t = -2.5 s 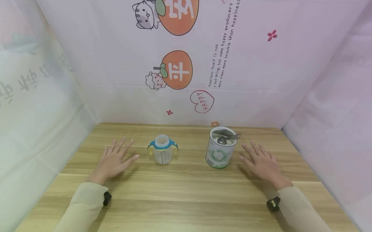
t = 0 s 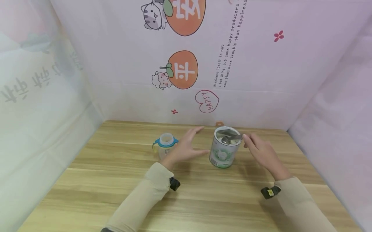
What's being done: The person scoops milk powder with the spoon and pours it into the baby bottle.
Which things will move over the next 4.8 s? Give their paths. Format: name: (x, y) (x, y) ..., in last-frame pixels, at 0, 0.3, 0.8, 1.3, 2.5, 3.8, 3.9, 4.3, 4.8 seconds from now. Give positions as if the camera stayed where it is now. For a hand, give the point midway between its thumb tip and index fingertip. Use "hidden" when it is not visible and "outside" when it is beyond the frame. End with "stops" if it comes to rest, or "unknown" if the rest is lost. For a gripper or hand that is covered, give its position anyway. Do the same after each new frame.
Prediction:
metal measuring spoon: (232, 139) (232, 139) (232, 139) (231, 139) (223, 139) (231, 137) (231, 136) (232, 133) (231, 133)
left hand: (211, 139) (219, 140) (231, 139) stops
right hand: (248, 138) (247, 136) (246, 135) (243, 140) (226, 137) (245, 134) (245, 134) (248, 132) (249, 131)

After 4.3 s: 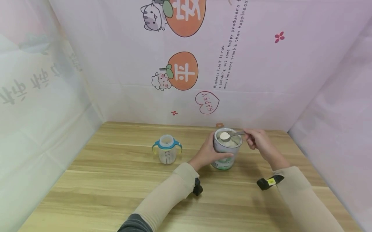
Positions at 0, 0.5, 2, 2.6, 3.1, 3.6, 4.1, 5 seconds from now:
metal measuring spoon: (232, 135) (232, 134) (216, 129) (200, 130) (190, 130) (182, 131) (176, 133) (172, 136)
left hand: (230, 142) (230, 142) (205, 129) (184, 130) (174, 139) (175, 142) stops
right hand: (248, 134) (249, 133) (233, 129) (217, 129) (206, 128) (198, 129) (191, 132) (185, 136)

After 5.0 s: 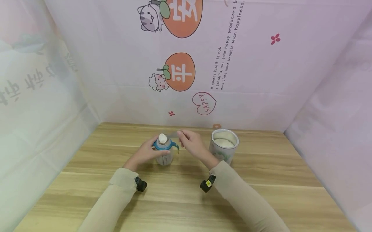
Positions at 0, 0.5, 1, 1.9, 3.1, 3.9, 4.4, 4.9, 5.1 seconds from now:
metal measuring spoon: (169, 137) (167, 140) (168, 141) (168, 141) (170, 136) (180, 134) (186, 132) (195, 131) (199, 130)
right hand: (182, 137) (180, 141) (179, 146) (179, 147) (182, 140) (194, 135) (201, 132) (210, 131) (214, 129)

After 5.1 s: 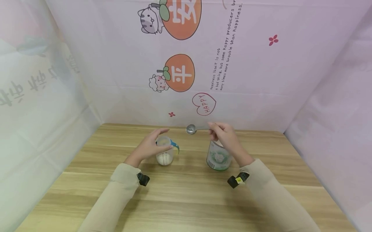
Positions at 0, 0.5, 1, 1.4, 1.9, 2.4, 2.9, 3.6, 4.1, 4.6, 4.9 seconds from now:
metal measuring spoon: (198, 130) (211, 127) (222, 128) (228, 132) (229, 135) (228, 139) (227, 140) (225, 142) (224, 143) (226, 140) (226, 139)
left hand: (175, 138) (190, 135) (205, 137) (216, 140) (225, 139) stops
right hand: (213, 129) (226, 128) (237, 129) (241, 131) (242, 135) (239, 139) (237, 140) (229, 144) (230, 142) (232, 137) (240, 136)

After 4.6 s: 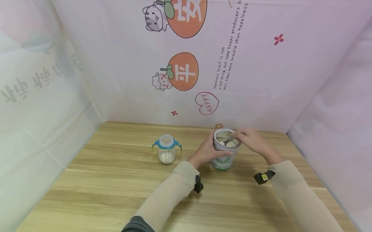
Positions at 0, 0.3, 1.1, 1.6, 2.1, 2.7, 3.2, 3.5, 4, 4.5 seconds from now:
metal measuring spoon: (229, 140) (229, 138) (233, 139) (233, 139) (232, 137) (232, 133) (226, 130) (222, 128) (212, 130) (203, 130)
left hand: (229, 140) (229, 140) (229, 140) (229, 141) (229, 140) (224, 137) (216, 133) (211, 132) (196, 132) (181, 136)
right hand: (236, 136) (244, 136) (248, 137) (248, 138) (248, 135) (249, 132) (244, 129) (239, 127) (229, 128) (219, 128)

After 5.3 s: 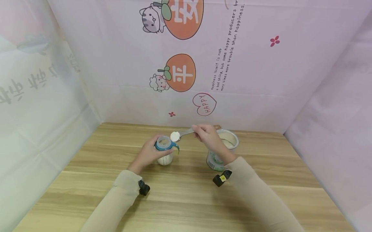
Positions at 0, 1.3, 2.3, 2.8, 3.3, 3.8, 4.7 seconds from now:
metal measuring spoon: (183, 134) (169, 138) (168, 141) (168, 141) (168, 141) (169, 141) (171, 135)
right hand: (197, 131) (183, 139) (181, 145) (182, 146) (183, 146) (183, 146) (186, 140)

